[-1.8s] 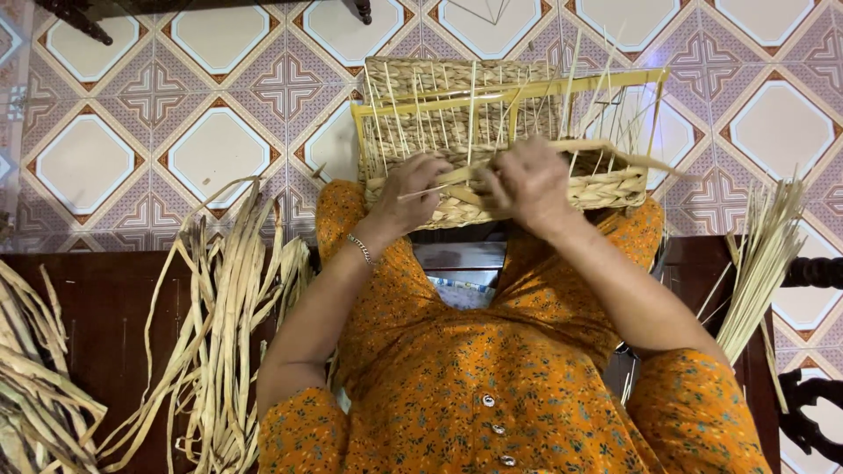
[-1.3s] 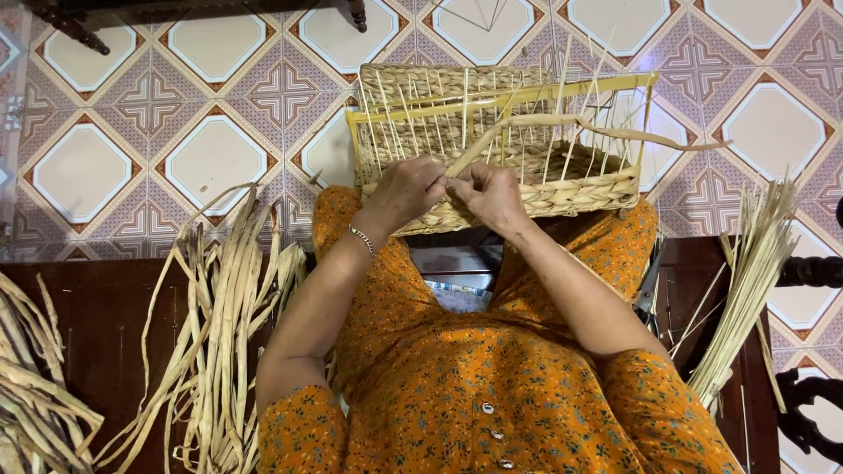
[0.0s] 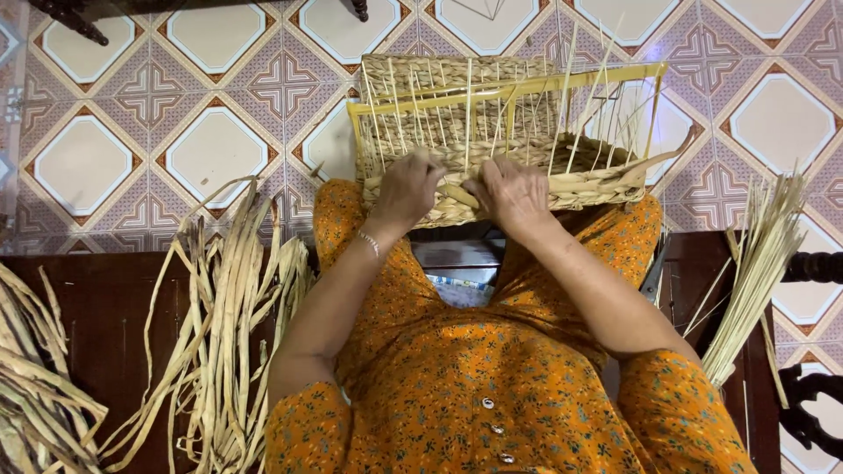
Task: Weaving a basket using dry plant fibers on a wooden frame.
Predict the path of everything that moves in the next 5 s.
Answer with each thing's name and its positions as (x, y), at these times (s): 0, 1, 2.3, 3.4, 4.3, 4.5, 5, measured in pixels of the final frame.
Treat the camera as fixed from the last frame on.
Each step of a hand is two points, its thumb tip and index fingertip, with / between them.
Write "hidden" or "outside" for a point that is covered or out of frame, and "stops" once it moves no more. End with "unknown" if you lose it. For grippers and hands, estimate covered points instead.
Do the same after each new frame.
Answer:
dried fiber weaving strand: (599, 172) (588, 154) (599, 209) (571, 208) (538, 149) (506, 95) (484, 119)
left hand: (444, 167)/(434, 167) (467, 197)/(458, 197) (470, 168)/(470, 174) (473, 177)/(469, 182) (497, 171)/(499, 171) (493, 158)/(487, 135) (508, 158)/(491, 183)
right hand: (465, 181)/(491, 181) (498, 147)/(505, 145) (518, 204)/(521, 191) (493, 174)/(516, 162) (532, 143)/(556, 131) (515, 155)/(516, 144) (512, 142)/(501, 127)

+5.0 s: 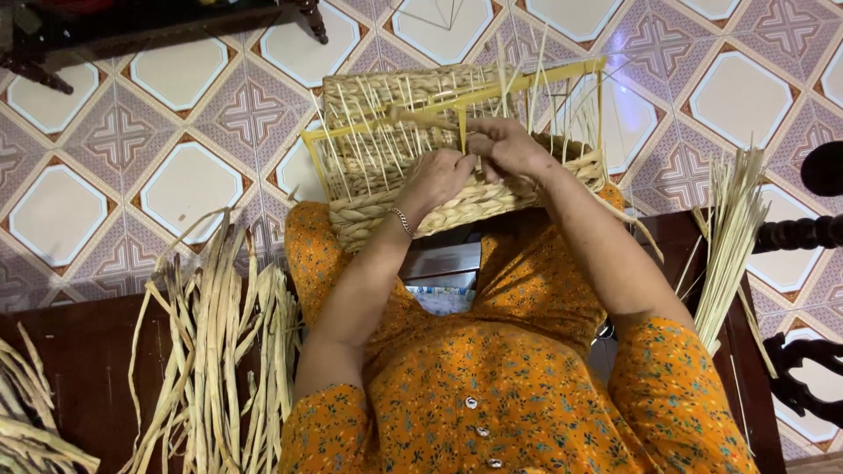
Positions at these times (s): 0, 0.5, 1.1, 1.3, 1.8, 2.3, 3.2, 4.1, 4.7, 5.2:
half-woven basket on yellow frame: (458, 155) (456, 152) (453, 154) (453, 151) (445, 159) (432, 161) (440, 161) (450, 163) stops
dried fiber weaving strand: (441, 122) (457, 128) (490, 148) (496, 144) (494, 156) (483, 167) (551, 178) (558, 174) stops
left hand: (472, 157)/(459, 184) (471, 154)/(461, 152) (446, 150)/(442, 139) (346, 164)/(331, 156) (304, 167)/(302, 162) (294, 166)/(294, 161) (360, 177)/(363, 181) (376, 214)/(353, 179) (350, 242)/(337, 197) (377, 242)/(368, 188)
right hand: (471, 142)/(460, 128) (494, 150)/(495, 151) (509, 168)/(505, 173) (490, 169)/(492, 159) (512, 172)/(516, 183) (520, 181)/(520, 199) (562, 171)/(555, 172) (571, 167)/(578, 167) (577, 159)/(581, 163) (581, 159)/(585, 166)

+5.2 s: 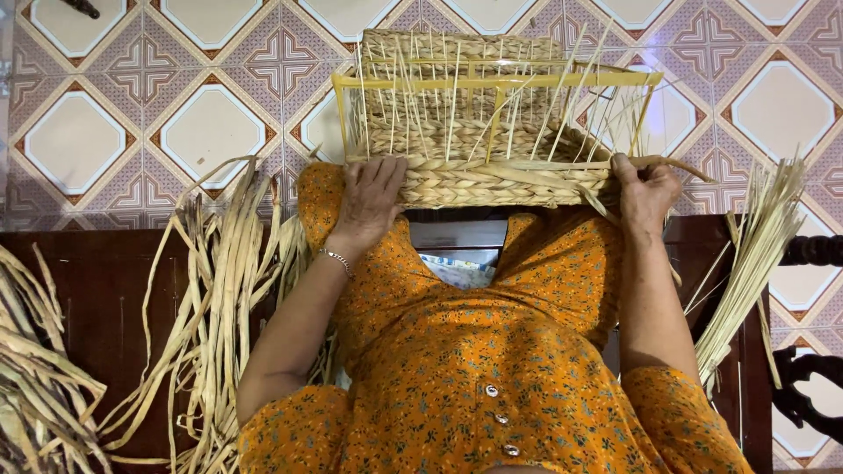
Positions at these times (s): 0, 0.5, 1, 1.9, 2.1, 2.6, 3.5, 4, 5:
dried fiber weaving strand: (599, 166) (602, 169) (606, 171) (589, 186) (588, 195) (629, 190) (551, 239) (544, 227) (601, 161)
left hand: (400, 214)/(401, 157) (473, 147)/(472, 123) (471, 158)/(469, 159) (477, 147)/(472, 121) (481, 146)/(490, 137) (500, 156)/(501, 161) (497, 177)/(516, 143) (498, 174)/(491, 174) (516, 191)/(531, 169)
right hand: (621, 158)/(623, 165) (603, 175)/(610, 183) (513, 162)/(530, 160) (518, 170)/(532, 165) (514, 197)/(531, 177) (558, 166)/(572, 163) (538, 156)/(551, 158) (529, 158)/(558, 163) (554, 173)/(574, 161)

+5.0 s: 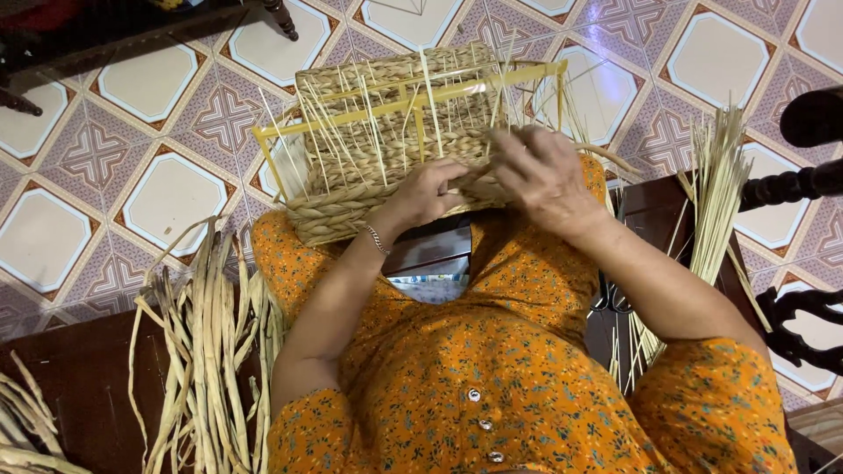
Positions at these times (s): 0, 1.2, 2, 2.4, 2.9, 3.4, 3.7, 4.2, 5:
half-woven basket on yellow frame: (419, 155) (421, 150) (430, 140) (414, 149) (441, 145) (414, 142) stops
dried fiber weaving strand: (527, 155) (513, 175) (497, 161) (508, 174) (543, 163) (540, 152) (543, 134) (545, 123) hidden
long dried fiber strand: hidden hidden (172, 311) (249, 284) (571, 182) (643, 177) (560, 172) (582, 182) (602, 135)
left hand: (463, 198)/(473, 173) (458, 168)/(439, 126) (195, 309)/(197, 313) (256, 282)/(249, 275) (421, 241)/(416, 214) (460, 154)/(455, 151) (448, 165)/(447, 165) (458, 160)/(455, 157) (468, 175)/(477, 152)
right hand: (484, 177)/(500, 162) (506, 178)/(534, 168) (507, 169)/(535, 165) (485, 175)/(502, 156) (717, 111)/(698, 111) (707, 32)/(705, 14) (486, 148)/(498, 147) (466, 159)/(488, 151) (525, 146)/(519, 139)

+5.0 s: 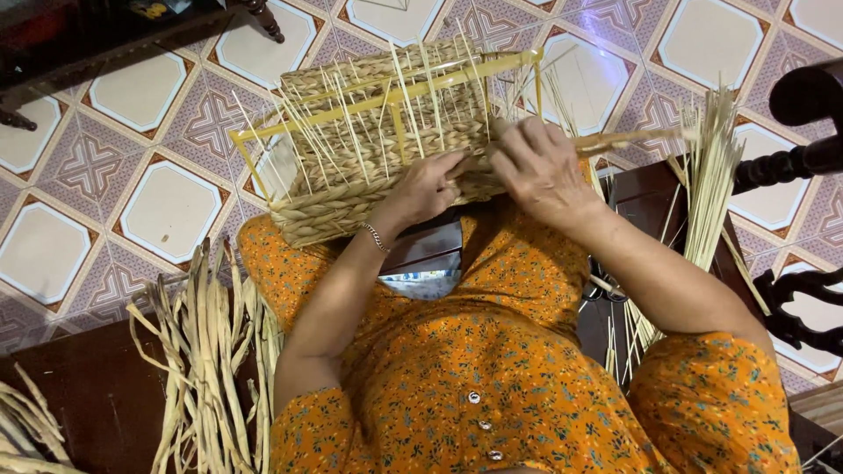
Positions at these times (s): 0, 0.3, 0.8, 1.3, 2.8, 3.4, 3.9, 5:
long dried fiber strand: (593, 142) (546, 242) (551, 234) (597, 186) (558, 206) (607, 211) (588, 200) (575, 246)
left hand: (460, 184)/(468, 159) (485, 182)/(469, 167) (459, 171)/(458, 170) (457, 148)/(459, 116) (480, 174)/(488, 146) (474, 157)/(465, 155) (468, 148)/(470, 129) (487, 159)/(485, 161)
right hand: (515, 155)/(508, 149) (510, 144)/(522, 149) (485, 165)/(512, 156) (499, 178)/(515, 165) (514, 153)/(517, 158) (487, 162)/(513, 155) (519, 187)/(527, 170) (508, 155)/(532, 153)

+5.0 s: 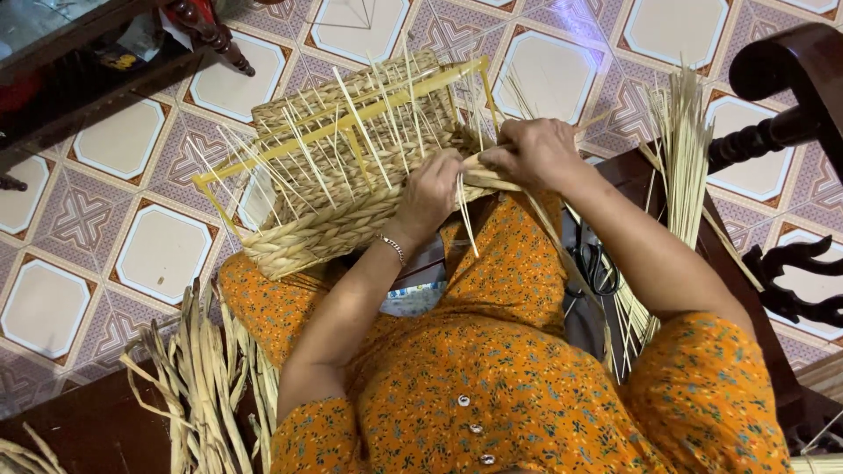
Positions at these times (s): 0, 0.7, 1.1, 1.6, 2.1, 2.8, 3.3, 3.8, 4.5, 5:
half-woven basket on yellow frame: (356, 171) (353, 175) (355, 173) (351, 176) (348, 176) (345, 176) (341, 175) (341, 176) (353, 169) (339, 136)
long dried fiber strand: (560, 244) (558, 260) (671, 158) (673, 137) (661, 163) (631, 199) (542, 195) (527, 197) (532, 190) (507, 145)
left hand: (462, 166)/(461, 168) (452, 158)/(461, 147) (469, 173)/(483, 157) (490, 163)/(482, 164) (474, 155)/(472, 158) (472, 166)/(487, 164) (474, 150)/(467, 149) (467, 155)/(473, 160) (497, 145)/(490, 163) (429, 69)/(433, 88)
right hand: (483, 161)/(507, 155) (497, 192)/(519, 169) (524, 150)/(523, 148) (519, 146)/(523, 146) (493, 151)/(511, 140) (508, 167)/(506, 162) (495, 153)/(491, 135) (484, 130)/(474, 118) (539, 136)/(541, 123) (529, 113)/(531, 106)

